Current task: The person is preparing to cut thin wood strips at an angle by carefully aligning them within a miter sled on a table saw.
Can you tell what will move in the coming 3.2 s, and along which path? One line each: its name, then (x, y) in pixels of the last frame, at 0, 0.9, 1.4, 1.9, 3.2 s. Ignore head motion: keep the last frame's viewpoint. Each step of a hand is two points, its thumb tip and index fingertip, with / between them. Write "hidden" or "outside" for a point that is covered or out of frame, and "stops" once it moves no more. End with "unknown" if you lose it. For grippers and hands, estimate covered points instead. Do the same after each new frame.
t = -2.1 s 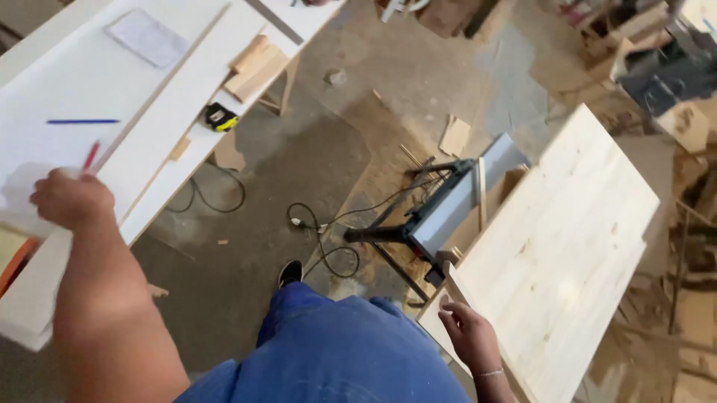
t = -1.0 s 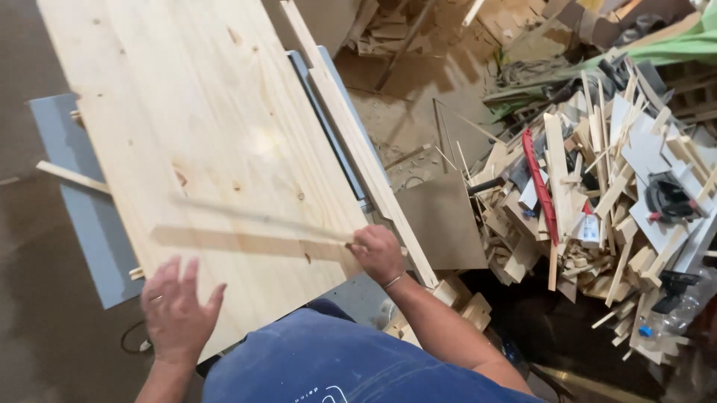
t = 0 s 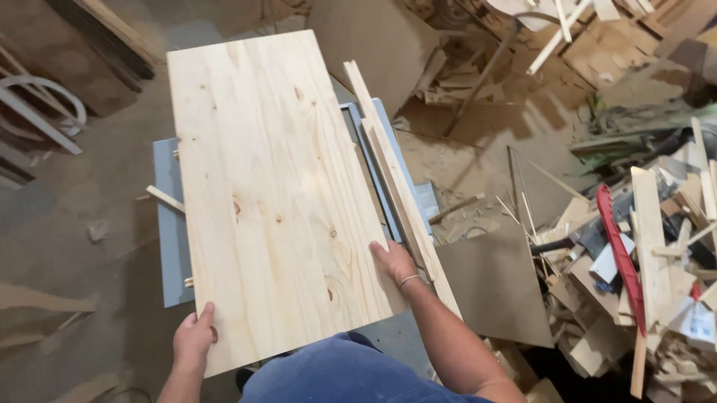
large pine board: (274, 201) (277, 186) (272, 197) (234, 189) outside
left hand: (209, 304)/(212, 329) (192, 315)/(191, 321) (173, 323)/(176, 343) outside outside

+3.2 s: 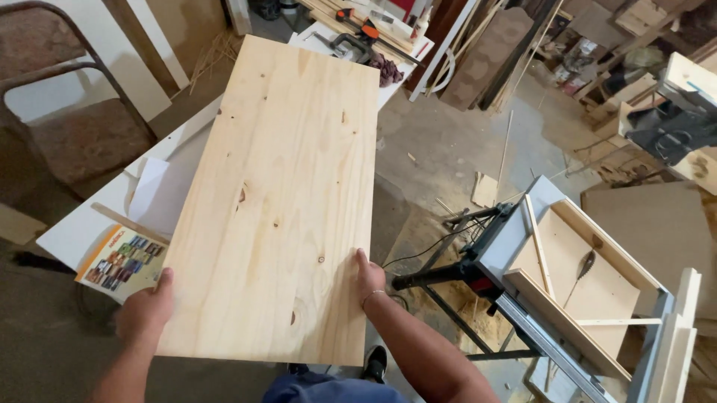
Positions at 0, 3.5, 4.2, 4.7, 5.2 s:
large pine board: (280, 201) (188, 239) (221, 217) (244, 201) (261, 164)
yellow and black tape measure: hidden (347, 127) (384, 154) (411, 146) (406, 108)
left hand: (167, 268)/(166, 305) (243, 336)/(214, 341) unknown
right hand: (360, 250)/(354, 269) (328, 156)/(326, 137) (372, 184)/(367, 158) (406, 151)/(400, 159) (406, 114)/(403, 116)

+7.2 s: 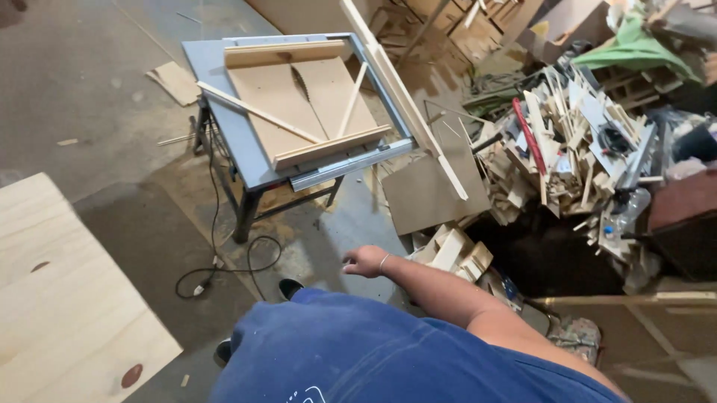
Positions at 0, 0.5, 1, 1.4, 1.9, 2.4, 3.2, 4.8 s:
thin wood strip: (401, 103) (401, 103) (401, 103) (393, 86) (395, 75) (334, 23) (349, 75) (351, 72)
bunch of long wood strips: (401, 92) (401, 92) (401, 92) (401, 92) (401, 92) (401, 92) (404, 61) hidden
right hand: (344, 270)/(344, 263) (425, 193)/(430, 191) (422, 135)/(432, 124) (416, 128)/(424, 118) (412, 111)/(417, 115) (385, 84)/(387, 72) (424, 116)/(433, 120) (357, 121)/(357, 120)

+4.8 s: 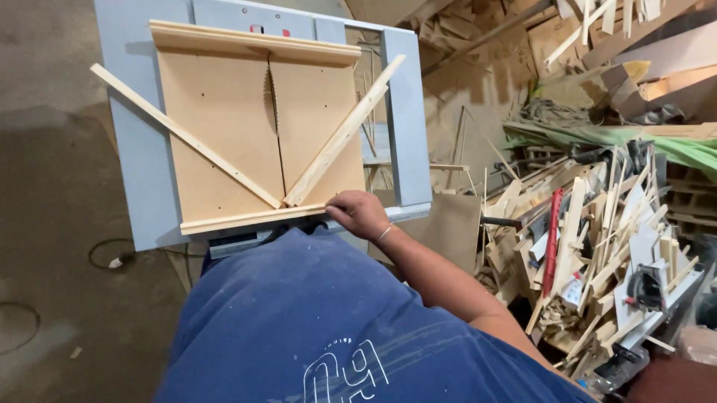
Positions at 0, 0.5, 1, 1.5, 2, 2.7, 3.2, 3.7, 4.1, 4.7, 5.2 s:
thin wood strip: (345, 131) (348, 124) (358, 121) (358, 120) (360, 118) (368, 122) (363, 135) (347, 134) (342, 151) (333, 152) (332, 147)
right hand: (326, 209)/(327, 206) (323, 180)/(312, 160) (317, 166)/(319, 167) (321, 177)/(320, 162) (321, 175)/(317, 151) (332, 218)/(318, 168) (330, 217)/(322, 169) (329, 220)/(313, 172) (334, 210)/(319, 168) (327, 203)/(311, 167) (325, 208)/(312, 166)

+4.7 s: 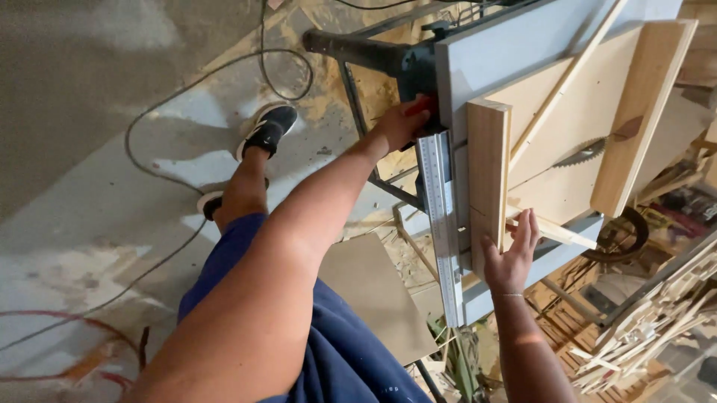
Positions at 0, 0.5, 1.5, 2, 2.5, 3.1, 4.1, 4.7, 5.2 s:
thin wood strip: (549, 229) (565, 230) (575, 242) (564, 243) (574, 239) (585, 227) (617, 203) (633, 198) (650, 201)
wooden miter sled: (566, 151) (566, 151) (566, 151) (557, 170) (565, 167) (574, 154) (595, 135) (611, 123) (621, 124)
left hand: (435, 111)/(428, 99) (386, 132)/(409, 117) (540, 168)/(542, 144) (483, 214)/(494, 204) (491, 210)/(500, 198) (502, 163)/(513, 144) (534, 130)/(552, 112) (545, 125)/(561, 104) (564, 136)/(569, 104)
right hand: (484, 240)/(527, 212) (481, 240)/(530, 213) (484, 248)/(533, 218) (496, 250)/(541, 221) (492, 252)/(534, 216) (508, 235)/(553, 202) (546, 211)/(591, 180) (556, 201)/(598, 171) (571, 198)/(611, 171)

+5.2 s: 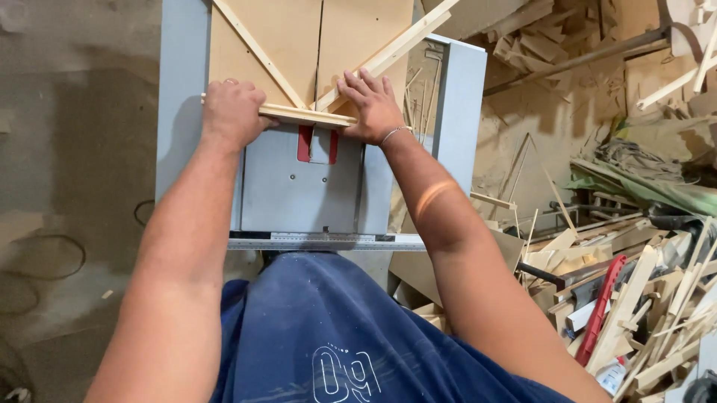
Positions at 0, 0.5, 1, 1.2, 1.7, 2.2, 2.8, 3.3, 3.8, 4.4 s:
thin wood strip: (388, 53) (388, 112) (395, 109) (397, 108) (392, 108) (382, 111) (384, 113) (382, 112) (385, 95) (388, 72)
wooden miter sled: (311, 43) (306, 105) (307, 105) (309, 102) (312, 103) (306, 107) (308, 107) (307, 106) (310, 89) (313, 64)
left hand: (279, 125)/(256, 111) (278, 193)/(250, 179) (302, 177)/(301, 174) (319, 158)/(316, 160) (291, 165)/(284, 162) (291, 191)/(284, 168) (308, 192)/(307, 172) (291, 195)/(287, 179) (249, 164)/(234, 157) (255, 140)/(238, 129)
right hand: (343, 133)/(338, 83) (339, 197)/(329, 149) (341, 201)/(331, 154) (341, 199)/(334, 155) (338, 169)/(336, 146) (339, 156)/(334, 152) (331, 203)/(326, 152) (342, 195)/(330, 150) (346, 176)/(333, 131) (350, 149)/(336, 106)

